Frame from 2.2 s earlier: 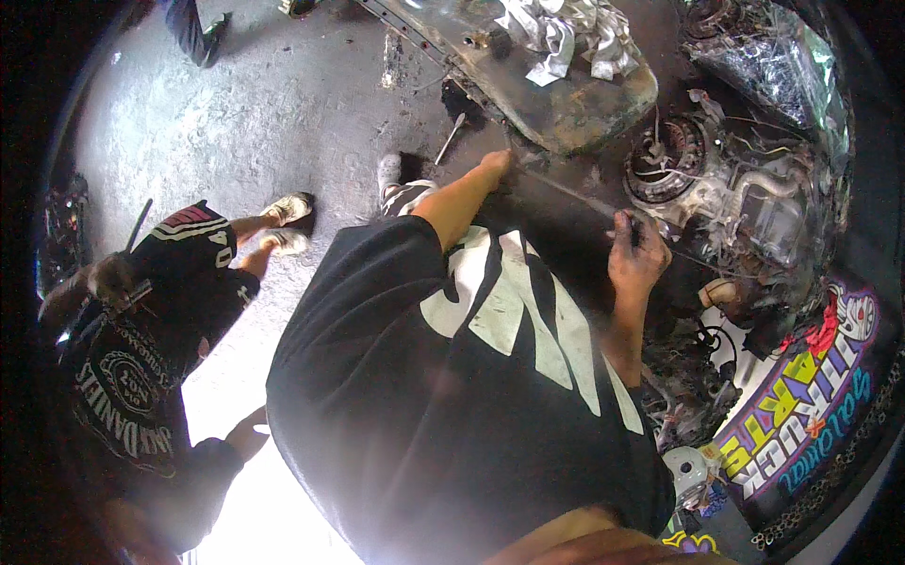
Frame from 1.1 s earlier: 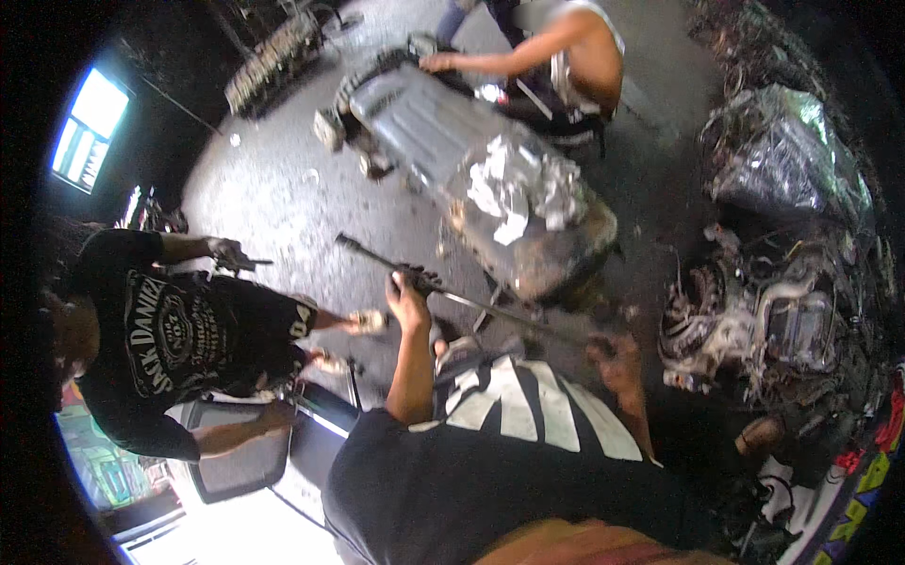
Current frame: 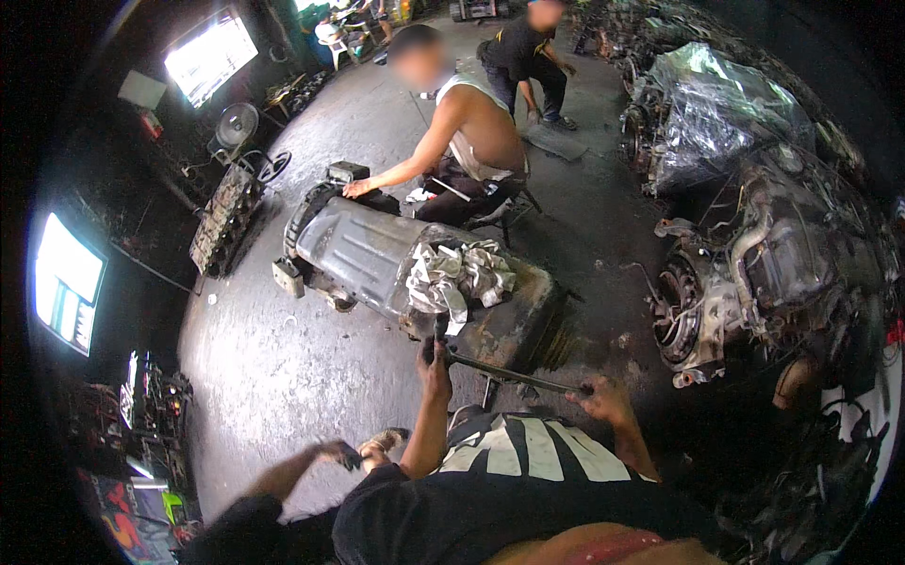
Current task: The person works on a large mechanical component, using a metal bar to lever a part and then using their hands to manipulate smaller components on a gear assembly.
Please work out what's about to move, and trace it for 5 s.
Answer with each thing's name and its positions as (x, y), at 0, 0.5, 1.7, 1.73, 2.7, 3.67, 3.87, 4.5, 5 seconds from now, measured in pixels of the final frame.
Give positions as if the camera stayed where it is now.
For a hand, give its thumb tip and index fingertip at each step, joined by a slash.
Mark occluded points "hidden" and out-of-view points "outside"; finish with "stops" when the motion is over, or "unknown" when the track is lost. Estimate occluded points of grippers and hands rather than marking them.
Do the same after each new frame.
long metal breaker bar with socket: (502, 373) (468, 329) (497, 293) (495, 292) (492, 289) (505, 288) (502, 289) stops
left hand: (438, 342)/(443, 340) (412, 295)/(415, 292) (437, 244)/(436, 238) (434, 243)/(434, 237) (451, 258)/(454, 245) (449, 256)/(455, 235) (474, 264)/(483, 243) (459, 255)/(467, 232) (454, 262)/(457, 244)
right hand: (568, 394)/(587, 390) (529, 362)/(547, 353) (508, 432)/(514, 436) (503, 432)/(509, 436) (490, 387)/(491, 390) (461, 442)/(472, 439) (468, 470)/(476, 471) (461, 505)/(466, 498) (434, 506)/(431, 502)

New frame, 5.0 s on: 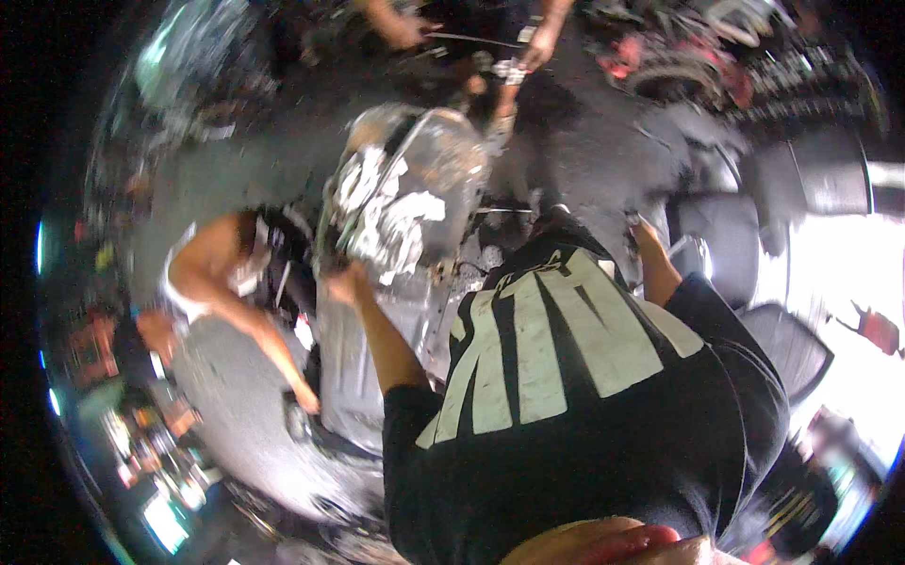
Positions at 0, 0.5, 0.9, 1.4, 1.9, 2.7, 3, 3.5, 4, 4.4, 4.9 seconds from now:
long metal breaker bar with socket: (379, 184) (383, 181) (382, 191) (388, 207) (384, 198) (378, 193) (381, 195) (376, 206) (404, 252) (392, 334) (316, 334)
dirty grey rag: (358, 181) (358, 181) (358, 181) (358, 181) (358, 181) (358, 181) (358, 181) (358, 181) (358, 181) (353, 187) (313, 180)
white rag: (399, 230) (399, 230) (399, 230) (399, 230) (399, 230) (407, 206) (400, 226) stops
left hand: (357, 240)/(336, 241) (347, 260)/(340, 257) (357, 263)/(351, 262) (359, 274)/(352, 274) (346, 254)/(342, 262) (354, 248)/(346, 254) (356, 249)/(348, 253) (351, 256)/(342, 260) (354, 325)/(363, 324) (344, 447)/(363, 422) (250, 344)/(255, 359)
right hand: (649, 224)/(645, 229) (631, 257)/(633, 262) (568, 167)/(566, 163) (425, 101)/(420, 104) (424, 221)/(400, 212) (445, 147)/(435, 142) (435, 137)/(431, 127) (430, 138)/(393, 133) (445, 164)/(420, 162) (396, 208)/(375, 202) (299, 149)/(295, 162)

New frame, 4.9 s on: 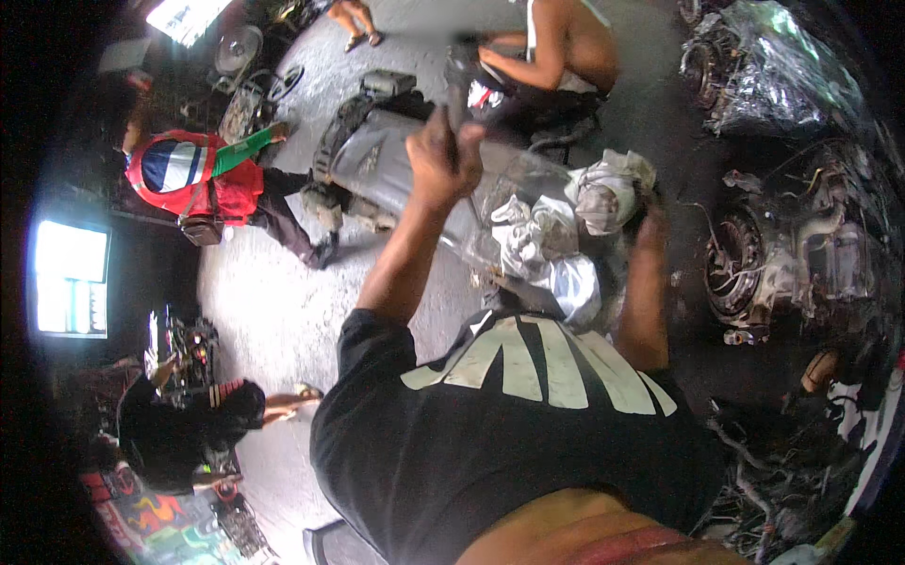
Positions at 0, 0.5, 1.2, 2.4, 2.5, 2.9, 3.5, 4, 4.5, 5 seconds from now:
long metal breaker bar with socket: (470, 195) (510, 172) (529, 159) (442, 237) (435, 264) (421, 401) (420, 366) (502, 373) (595, 426) (581, 406)
dirty grey rag: (608, 191) (541, 89) (637, 104) (633, 167) (617, 175) (578, 217) (604, 226) stops
left hand: (473, 128)/(456, 119) (536, 148)/(522, 133) (544, 152)/(530, 145) (375, 226)/(394, 216) (368, 261)/(377, 243) (388, 356)/(389, 350) (333, 383)/(370, 376) (445, 358)/(468, 360) (569, 369)/(562, 375) (563, 346)/(551, 344)
right hand: (640, 185)/(629, 172) (559, 97)/(561, 42) (663, 83)/(661, 59) (663, 166)/(664, 141) (622, 180)/(628, 156) (578, 244)/(576, 209) (504, 370)/(497, 345) (533, 411)/(543, 386) (634, 462)/(648, 455) (613, 455)/(626, 453)

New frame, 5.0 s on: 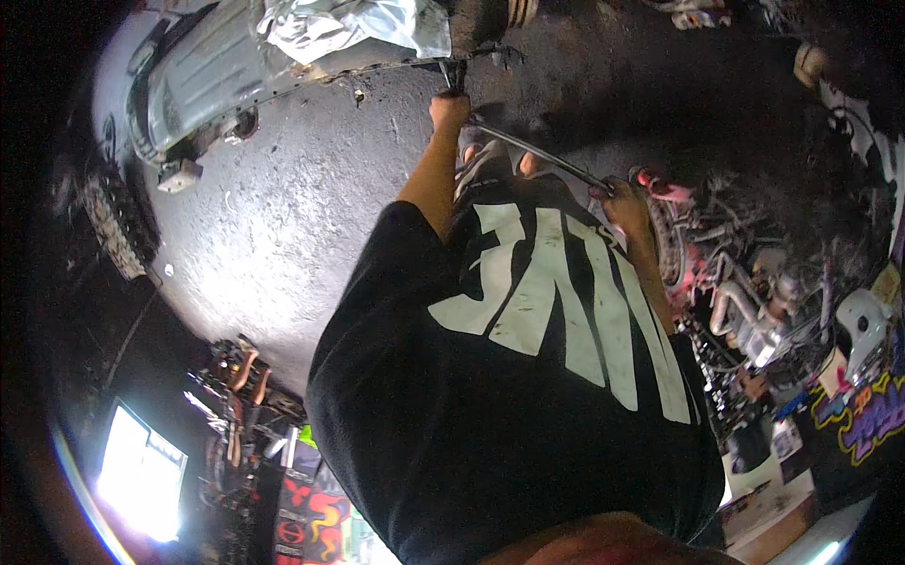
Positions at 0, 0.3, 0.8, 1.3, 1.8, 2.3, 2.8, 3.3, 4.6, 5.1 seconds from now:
long metal breaker bar with socket: (526, 147) (487, 149) (467, 143) (457, 140) (466, 136) (499, 131) (531, 115) (558, 69) (469, 53) (438, 87)
left hand: (463, 95)/(451, 100) (448, 83)/(434, 90) (452, 70)/(435, 71) (409, 63)/(420, 73) (412, 66)/(423, 76) (427, 68)/(432, 77) (458, 58)/(458, 68) (464, 83)/(456, 86) (497, 82)/(477, 71) (511, 63)/(494, 26)
right hand: (597, 188)/(614, 180) (534, 210)/(544, 197) (494, 215)/(502, 200) (479, 193)/(487, 198) (493, 194)/(498, 190) (539, 175)/(553, 172) (588, 177)/(600, 166) (638, 81)/(650, 80) (531, 60)/(487, 52) (505, 33)/(486, 23)

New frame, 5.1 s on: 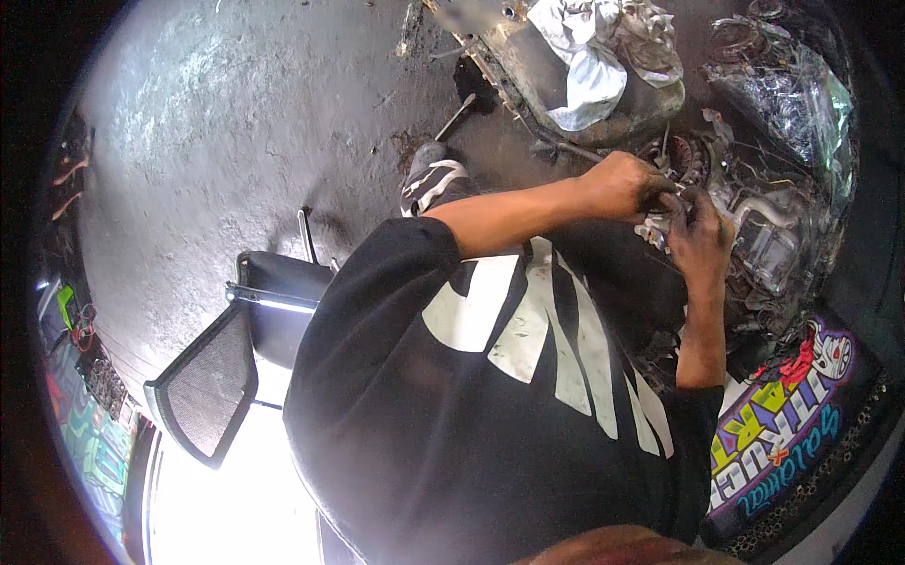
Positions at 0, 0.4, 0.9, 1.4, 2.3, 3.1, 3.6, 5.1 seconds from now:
long metal breaker bar with socket: (601, 162) (599, 165) (606, 168) (603, 171) (636, 185) (632, 173) (626, 164) (621, 182)
left hand: (647, 205)/(670, 188) (643, 204)/(665, 193) (633, 204)/(658, 193) (636, 219)/(658, 202) (650, 214)/(669, 198) (635, 191)/(641, 176) (649, 204)/(651, 187) (633, 214)/(657, 206)
right hand: (680, 204)/(684, 193) (680, 212)/(684, 196) (676, 214)/(674, 195) (671, 225)/(663, 204) (674, 220)/(690, 207) (670, 193)/(687, 191) (658, 211)/(668, 202) (675, 234)/(675, 214)

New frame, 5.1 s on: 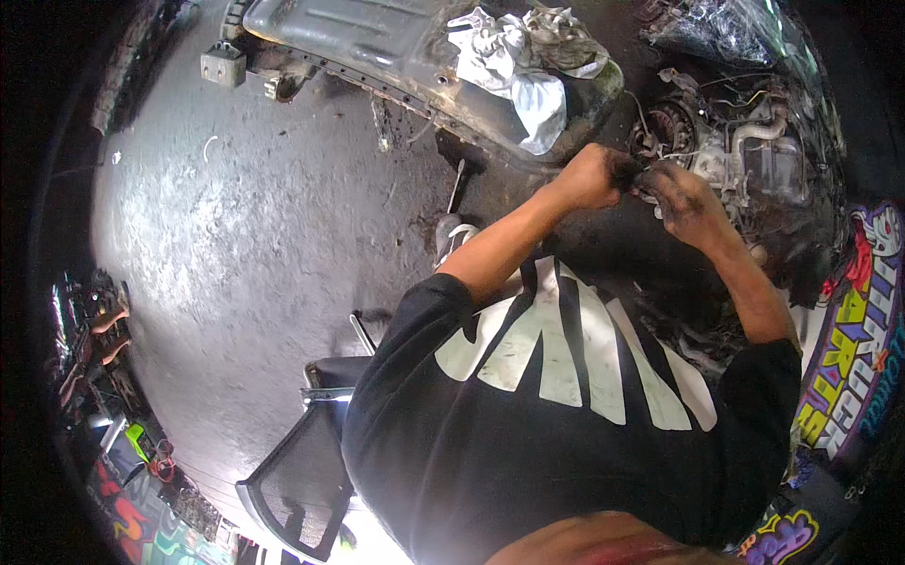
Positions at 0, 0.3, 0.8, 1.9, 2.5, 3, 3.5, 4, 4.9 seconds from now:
long metal breaker bar with socket: (594, 175) (593, 176) (586, 177) (602, 227) (563, 265) (500, 335) (446, 312) (531, 253) (504, 237)
left hand: (618, 197)/(636, 180) (626, 194)/(641, 174) (634, 196)/(638, 183) (530, 198)/(533, 213) (487, 246)/(495, 243) (436, 383)/(430, 353) (373, 309)/(353, 295) (466, 210)/(471, 214) (510, 174)/(495, 182)
right hand: (661, 195)/(650, 177) (658, 197)/(651, 179) (655, 197)/(647, 180) (674, 233)/(676, 223) (630, 254)/(628, 252) (500, 202)/(504, 213) (466, 193)/(467, 190) (579, 275)/(575, 264) (509, 290)/(513, 284)

